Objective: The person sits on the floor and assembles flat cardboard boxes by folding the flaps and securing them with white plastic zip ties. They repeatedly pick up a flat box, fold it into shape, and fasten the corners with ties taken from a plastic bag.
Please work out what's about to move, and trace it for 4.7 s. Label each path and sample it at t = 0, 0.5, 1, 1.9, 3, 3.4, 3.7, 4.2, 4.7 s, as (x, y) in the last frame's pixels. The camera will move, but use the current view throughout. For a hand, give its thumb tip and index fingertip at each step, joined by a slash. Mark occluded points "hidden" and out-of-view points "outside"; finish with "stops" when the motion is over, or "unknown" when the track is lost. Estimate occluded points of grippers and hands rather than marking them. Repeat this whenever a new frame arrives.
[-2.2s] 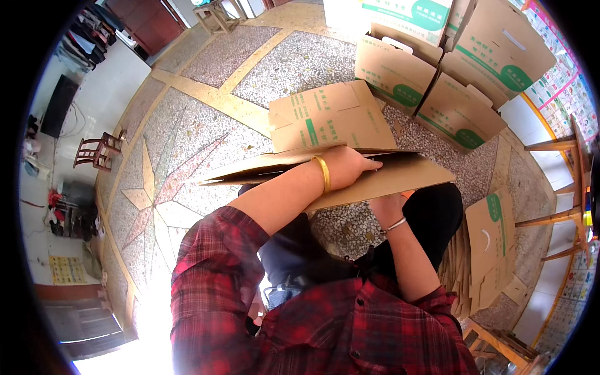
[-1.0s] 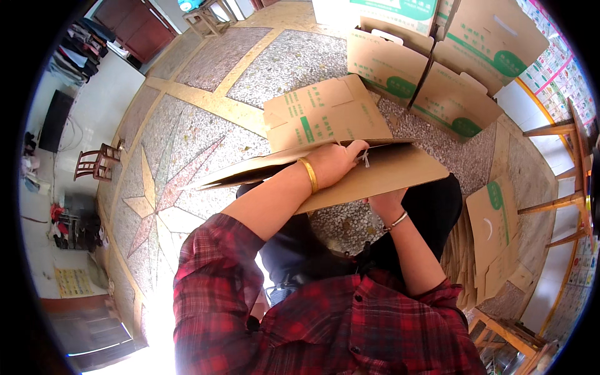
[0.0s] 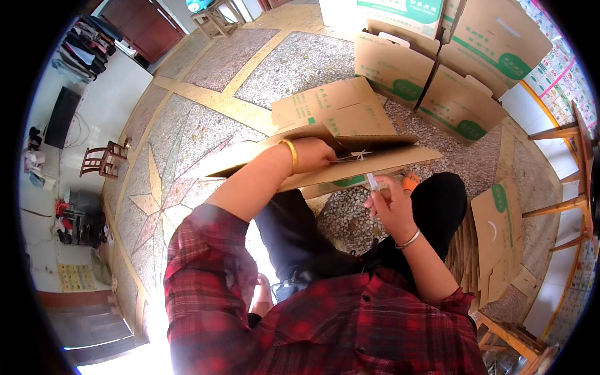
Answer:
flat cardboard box with green print: (347, 169) (325, 162) (320, 158) (344, 135) (390, 184) (396, 187) (394, 191) (390, 194) (389, 198)
white plastic handle strap: (372, 183) (332, 192) (310, 173) (369, 129) hidden hidden hidden hidden hidden
thin plastic handle backing strip: (351, 157) (322, 153) (318, 153) hidden (413, 163) (416, 165) (414, 173) stops
left hand: (332, 163)/(333, 162) (298, 157)/(302, 160) (294, 160)/(294, 161) (337, 137)/(342, 134) (389, 176)/(388, 173) (390, 175)/(389, 172) (388, 179)/(387, 176) (382, 184)/(388, 183) (384, 186)/(388, 186)
right hand: (375, 194)/(372, 188) (336, 207)/(331, 194) (308, 184)/(300, 171) (346, 139)/(353, 142) (393, 186)/(394, 182) (397, 191)/(396, 188) (395, 198)/(393, 193) stops

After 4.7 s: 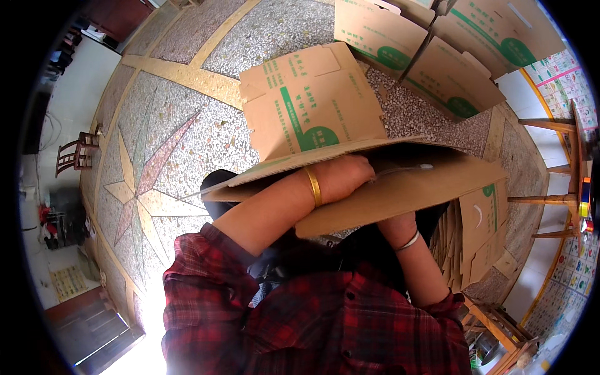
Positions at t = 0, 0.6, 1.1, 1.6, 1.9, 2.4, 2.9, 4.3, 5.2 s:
flat cardboard box with green print: (370, 192) (372, 195) (367, 188) (371, 180) (345, 183) (371, 108) (539, 194) (484, 200) (484, 200)
white plastic handle strap: hidden hidden hidden hidden hidden (474, 200) (533, 239) hidden hidden
left hand: (365, 180)/(370, 178) (359, 187)/(370, 180) (337, 186)/(342, 167) (340, 240)/(359, 201) (334, 216)/(348, 201) (253, 200)/(267, 191) (279, 151)/(290, 144) (255, 125)/(247, 121) (275, 158)/(271, 161)
right hand: (375, 195)/(375, 186) (369, 194)/(371, 184) (398, 194)/(397, 182) (433, 215)/(436, 203) (417, 192)/(418, 161) (489, 167)/(499, 165) (537, 271)/(536, 263) (444, 176)/(446, 164) (430, 160)/(427, 151)

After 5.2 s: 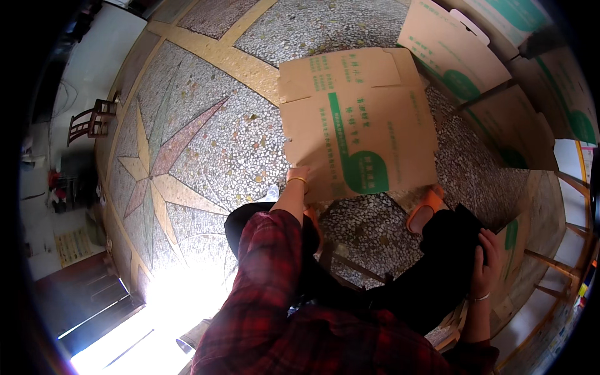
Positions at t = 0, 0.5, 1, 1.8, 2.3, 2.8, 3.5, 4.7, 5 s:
flat cardboard box with green print: (358, 124) (362, 133) (370, 188) (357, 177) (420, 74) (496, 55) (471, 100) hidden (473, 247)
flat cardboard box with green print: hidden hidden hidden (244, 191) (299, 196) (356, 327) stops
left hand: (308, 169)/(303, 170) (309, 166)/(297, 167) (310, 147)/(312, 149) (320, 151)/(322, 154) (316, 147)/(311, 144) (302, 139)/(297, 133) (271, 158)/(305, 128) (310, 264)/(310, 205) (378, 248)/(367, 190)
right hand: (481, 249)/(482, 237) (479, 247)/(479, 236) (463, 246)/(470, 234) (354, 225)/(348, 206) (494, 126)/(498, 109) unknown

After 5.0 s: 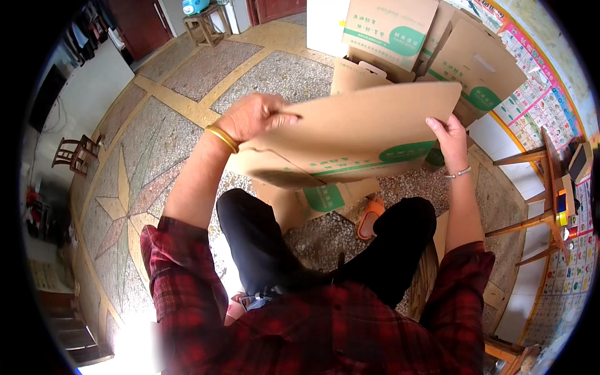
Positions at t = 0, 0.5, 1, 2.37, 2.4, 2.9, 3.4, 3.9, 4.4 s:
flat cardboard box with green print: (352, 136) (340, 135) (349, 142) (324, 172) (325, 172) (328, 158) (329, 144) (331, 143) (327, 148)
left hand: (295, 121)/(291, 114) (284, 93)/(270, 80) (283, 118)/(277, 109) (296, 166)/(288, 158) (299, 168)/(291, 158) (332, 142)/(324, 123) (310, 121)/(305, 123) (314, 126)/(313, 139) (331, 137)/(318, 150)
right hand: (429, 118)/(431, 108) (424, 110)/(428, 105) (428, 131)/(432, 123) (389, 167)/(393, 159) (389, 166)/(393, 160) (397, 145)/(403, 135) (348, 174)/(347, 158) (345, 166)/(351, 146) (350, 156)/(351, 146)

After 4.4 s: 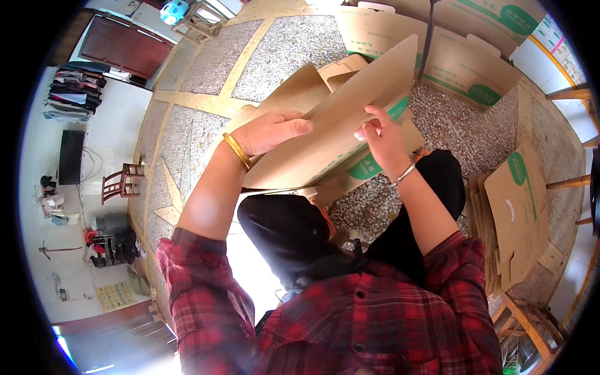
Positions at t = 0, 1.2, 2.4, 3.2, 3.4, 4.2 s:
flat cardboard box with green print: (328, 127) (340, 133) (304, 130) (326, 116) stops
clear plastic bag of white handles: hidden hidden (282, 241) (285, 235) (284, 231) (296, 231)
left hand: (315, 122)/(313, 136) (342, 127)/(313, 135) (271, 231)/(273, 234) (269, 226)/(275, 229) (255, 232)/(257, 231) (314, 234)/(312, 232)
right hand: (366, 125)/(366, 110) (325, 163)/(333, 139) (376, 82)/(380, 65) (398, 62)/(404, 42) (399, 65)/(406, 42) (395, 67)/(401, 45)

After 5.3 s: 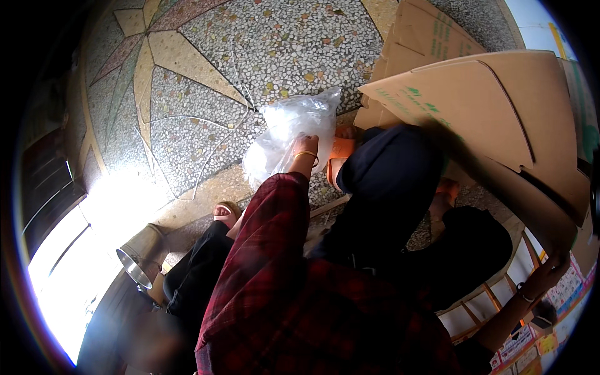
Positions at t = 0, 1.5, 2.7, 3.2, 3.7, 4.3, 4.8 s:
flat cardboard box with green print: (492, 127) (490, 131) (489, 134) (496, 150) (527, 239) (523, 317) (522, 274)
white plastic handle strap: hidden hidden hidden (292, 146) (318, 149) (544, 308) (536, 302)
thin plastic handle backing strip: hidden hidden hidden hidden hidden (548, 306) (560, 254)
left hand: (312, 136)/(307, 138) (304, 128)/(300, 119) (310, 132)/(303, 131) (298, 150)/(299, 153) (321, 159)/(322, 156) (534, 315)/(532, 309) (547, 268)/(550, 252)
right hand: (558, 253)/(566, 249) (559, 254)/(564, 250) (554, 256)/(560, 251) (548, 250)/(558, 249) (543, 267)/(555, 266) (527, 310)/(540, 304) (538, 307)/(538, 298)

